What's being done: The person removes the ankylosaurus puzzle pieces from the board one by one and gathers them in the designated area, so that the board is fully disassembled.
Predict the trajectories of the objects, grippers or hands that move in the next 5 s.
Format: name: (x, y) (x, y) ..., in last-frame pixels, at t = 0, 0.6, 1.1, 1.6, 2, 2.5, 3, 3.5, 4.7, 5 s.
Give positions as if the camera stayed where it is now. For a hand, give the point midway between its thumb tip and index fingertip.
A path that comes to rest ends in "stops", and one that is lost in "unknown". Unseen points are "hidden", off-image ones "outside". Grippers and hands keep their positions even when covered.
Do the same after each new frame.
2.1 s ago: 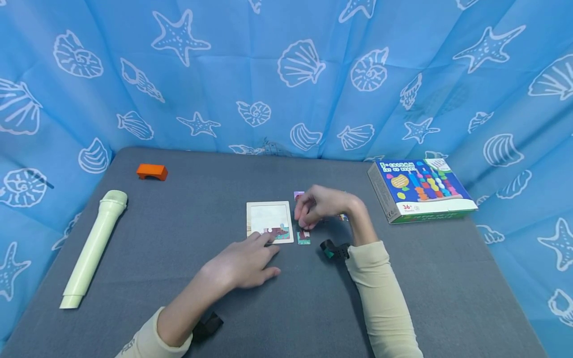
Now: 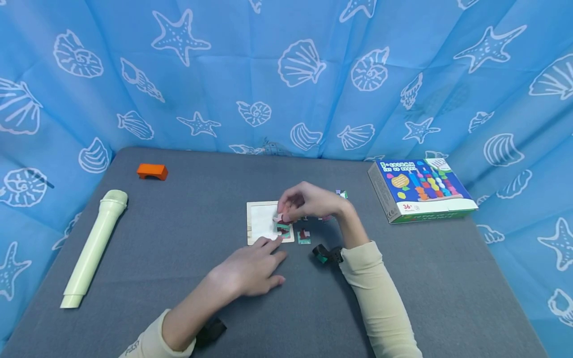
red, pink and teal edge puzzle piece: (282, 222) (314, 211) (324, 213) (328, 229) (329, 236) stops
red and teal corner puzzle piece: (284, 234) (284, 234) (284, 234) (284, 234) (284, 234) (284, 234) (284, 234) (284, 234) (286, 232) (301, 225)
right hand: (287, 218) (319, 205) (328, 208) (332, 224) (332, 226) (333, 224) (324, 219) (302, 222) (293, 225) (308, 219)

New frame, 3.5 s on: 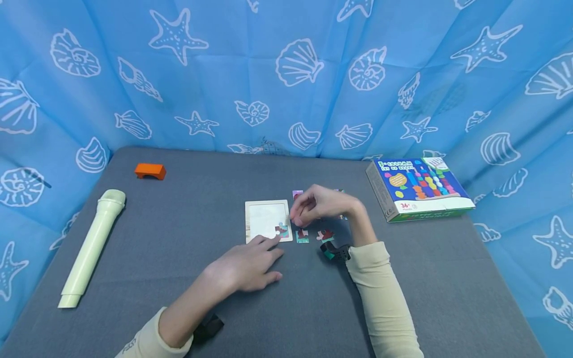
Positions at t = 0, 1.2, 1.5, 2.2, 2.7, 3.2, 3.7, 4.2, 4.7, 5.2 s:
red and teal corner puzzle piece: (282, 230) (284, 231) (299, 224) (332, 231) (346, 236) stops
right hand: (300, 221) (292, 224) (306, 218) (339, 223) (352, 230) stops

